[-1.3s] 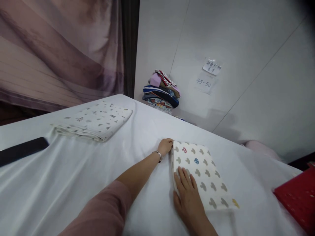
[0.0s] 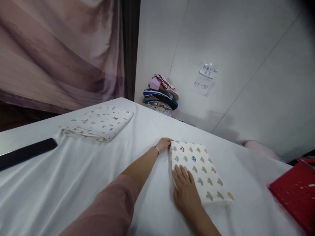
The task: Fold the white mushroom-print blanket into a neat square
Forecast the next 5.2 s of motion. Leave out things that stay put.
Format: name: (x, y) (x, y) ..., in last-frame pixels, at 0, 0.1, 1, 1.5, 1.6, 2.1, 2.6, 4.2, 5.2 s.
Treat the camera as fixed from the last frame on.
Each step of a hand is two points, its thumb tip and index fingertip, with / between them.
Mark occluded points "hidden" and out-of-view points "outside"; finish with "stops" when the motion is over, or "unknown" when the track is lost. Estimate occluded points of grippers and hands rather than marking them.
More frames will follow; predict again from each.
white mushroom-print blanket: (197, 170) (198, 170) (204, 167) (206, 169) (206, 168) (202, 167) (203, 168) (183, 197) (184, 162)
left hand: (171, 144)/(175, 142) (171, 144)/(174, 142) (172, 164)/(179, 154) (179, 169)/(187, 166) (179, 170)/(187, 166) (179, 163)/(192, 162) (181, 166)/(195, 165) unknown
right hand: (180, 189)/(172, 172) (180, 189)/(172, 172) (214, 208)/(198, 190) (210, 204)/(202, 186) (209, 201)/(206, 184) (214, 204)/(203, 181) (219, 208)/(207, 185) (204, 174)/(203, 160) (193, 151)/(195, 142)

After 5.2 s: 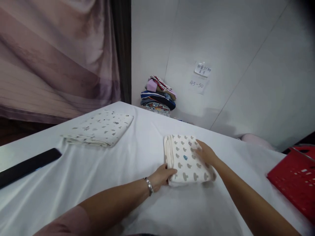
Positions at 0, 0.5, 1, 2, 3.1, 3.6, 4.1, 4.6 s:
white mushroom-print blanket: (187, 159) (203, 171) (203, 167) (202, 166) stops
left hand: (178, 171)/(175, 167) outside (186, 167)/(188, 169) (187, 170)/(189, 170) (186, 175)/(190, 176) (188, 173)/(188, 176) (185, 176)/(187, 179) (187, 179)/(194, 181)
right hand: (195, 149)/(196, 140) (223, 155)/(224, 148) (219, 188)/(215, 185) (216, 186)/(210, 184) (216, 193)/(211, 193) (217, 193)/(210, 187) (218, 201)/(210, 194) (216, 201)/(208, 192)

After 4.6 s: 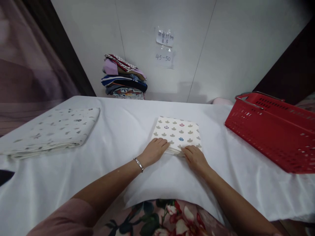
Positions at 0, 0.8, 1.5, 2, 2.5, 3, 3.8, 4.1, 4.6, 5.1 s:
left hand: (163, 147)/(169, 146) (165, 150)/(171, 148) (167, 152)/(171, 151) (147, 138)/(146, 144) (153, 144)/(150, 147) (147, 145)/(148, 141) (167, 140)/(165, 131) (167, 142)/(166, 133) (173, 129)/(168, 123) (170, 126)/(164, 120)
right hand: (187, 154)/(181, 150) (197, 156)/(194, 149) (184, 156)/(180, 146) (177, 159)/(173, 148) (177, 159)/(172, 149) (177, 159)/(170, 149) (178, 135)/(179, 124) (183, 133)/(188, 126) stops

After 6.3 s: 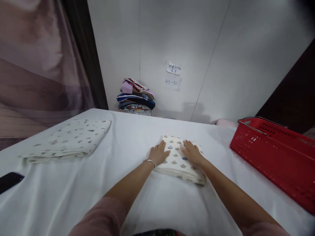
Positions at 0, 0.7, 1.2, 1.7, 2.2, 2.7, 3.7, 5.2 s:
white mushroom-print blanket: (179, 158) (181, 157) (171, 156) stops
left hand: (169, 152)/(166, 143) (165, 156)/(159, 151) (155, 145)/(150, 140) (151, 156)/(152, 154) (158, 166)/(160, 164) (160, 169)/(163, 165) (158, 166)/(157, 171) (155, 166)/(159, 167)
right hand: (182, 151)/(183, 144) (193, 183)/(190, 167) (173, 197)/(166, 177) (176, 187)/(172, 177) (169, 179)/(170, 180) (170, 177)/(169, 180) (167, 177)/(168, 179) (166, 181)/(164, 177)

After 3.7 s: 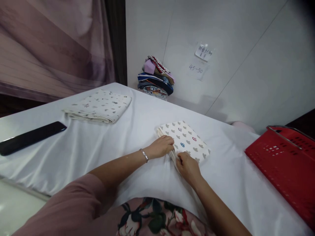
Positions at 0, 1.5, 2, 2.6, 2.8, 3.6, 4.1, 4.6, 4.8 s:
left hand: (171, 148)/(169, 151) (168, 147)/(171, 148) (164, 143)/(167, 143) (158, 132)/(161, 131) (165, 131)/(167, 130) (174, 136)/(174, 129) (175, 140)/(175, 133) stops
right hand: (178, 159)/(178, 161) (176, 162)/(174, 158) (176, 163)/(172, 154) (175, 164)/(171, 154) (175, 163)/(171, 154) (175, 163)/(170, 154) (186, 164)/(181, 160) (207, 156)/(207, 147) (205, 152)/(205, 143)

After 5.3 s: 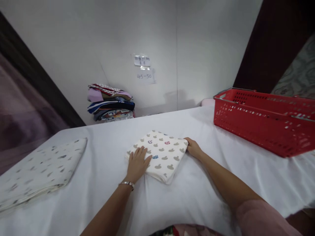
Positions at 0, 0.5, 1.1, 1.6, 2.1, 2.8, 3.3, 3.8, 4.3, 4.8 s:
white mushroom-print blanket: (158, 153) (160, 157) (161, 158) (162, 156) (161, 157) (160, 158) (177, 149) (172, 148) stops
left hand: (150, 157)/(148, 149) (151, 157)/(148, 150) (151, 158)/(148, 151) (137, 155)/(138, 150) (124, 153)/(127, 157) (129, 156)/(131, 154) (155, 167)/(154, 168) stops
right hand: (186, 146)/(182, 142) (185, 145)/(180, 138) (162, 155)/(161, 146) (151, 161)/(151, 152) (151, 161)/(151, 151) (173, 146)/(175, 137) (179, 130)/(180, 125) (156, 141)/(157, 136) (156, 139)/(156, 135) (157, 155)/(155, 148)

